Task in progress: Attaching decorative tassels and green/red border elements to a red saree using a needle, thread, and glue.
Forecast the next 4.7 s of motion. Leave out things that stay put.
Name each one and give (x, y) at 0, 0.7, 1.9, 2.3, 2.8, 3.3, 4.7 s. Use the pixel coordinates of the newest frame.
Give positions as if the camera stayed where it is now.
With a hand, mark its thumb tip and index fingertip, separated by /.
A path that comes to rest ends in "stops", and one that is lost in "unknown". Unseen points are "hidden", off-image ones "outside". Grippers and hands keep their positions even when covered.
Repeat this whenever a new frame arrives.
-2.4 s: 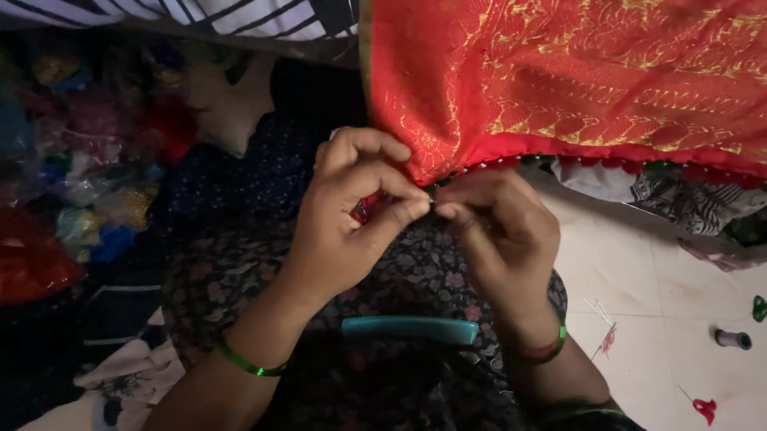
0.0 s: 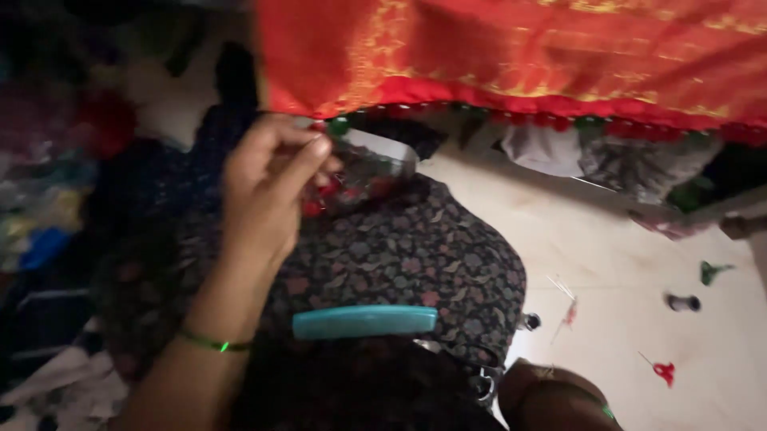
red saree with gold pattern: (503, 60) (486, 46) (479, 18) (493, 9) outside (516, 5) (463, 61)
black-handled metal scissors: (455, 359) (472, 368) (423, 212) (466, 206) (465, 172) (424, 147) hidden
bunch of red thread: (320, 189) (314, 171) (311, 164) (296, 126) (325, 165) (326, 172) (263, 311)
left hand: (320, 146)/(310, 141) (316, 142)/(312, 137) (295, 152)/(291, 155) (297, 85)/(294, 60) (332, 125)/(346, 132) (333, 134)/(345, 141) (252, 294)/(270, 295)

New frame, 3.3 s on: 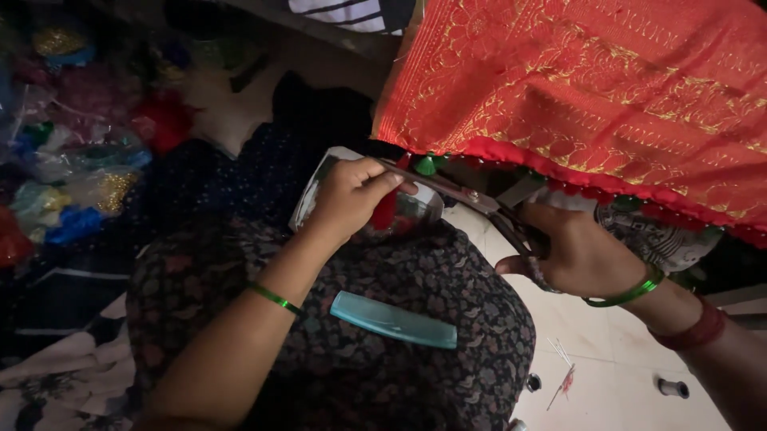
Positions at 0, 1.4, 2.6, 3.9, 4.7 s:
red saree with gold pattern: (575, 98) (518, 134) (543, 126) (534, 116) (585, 128)
bunch of red thread: (385, 208) (291, 327) (391, 215) hidden (406, 216)
left hand: (399, 176)/(408, 184) (284, 308)/(299, 313) (394, 166)/(409, 163) (388, 191)/(391, 192) (387, 189)/(391, 193)
right hand: (499, 273)/(538, 241) (346, 319)/(336, 308) (413, 247)/(415, 241) (400, 209)/(394, 204) (421, 228)/(428, 220)

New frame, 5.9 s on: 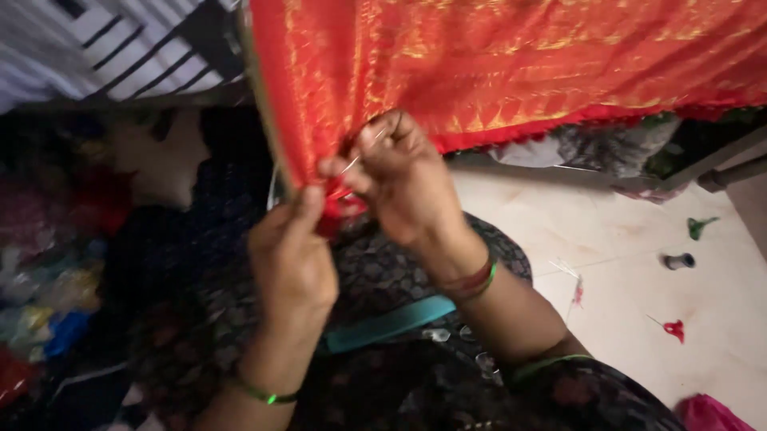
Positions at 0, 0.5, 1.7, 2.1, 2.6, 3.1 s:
red saree with gold pattern: (491, 72) (411, 79) (435, 69) (396, 138) (498, 90) (451, 78)
teal plastic comb: (391, 324) (391, 324) (391, 324) (371, 330) (368, 271) (383, 216)
bunch of red thread: (338, 204) (330, 165) hidden (289, 237) (316, 226) (303, 234)
sewing needle: (362, 154) (404, 59) hidden hidden hidden hidden
left hand: (308, 186)/(326, 176) (309, 174)/(328, 175) (307, 197)/(296, 175) (305, 194)/(300, 190) (308, 190)/(318, 193) (309, 174)/(308, 188)
right hand: (369, 138)/(371, 140) (389, 47)/(406, 39) (332, 177)/(320, 182) (393, 297)/(386, 291) (408, 261)/(383, 253) (415, 221)/(387, 219)

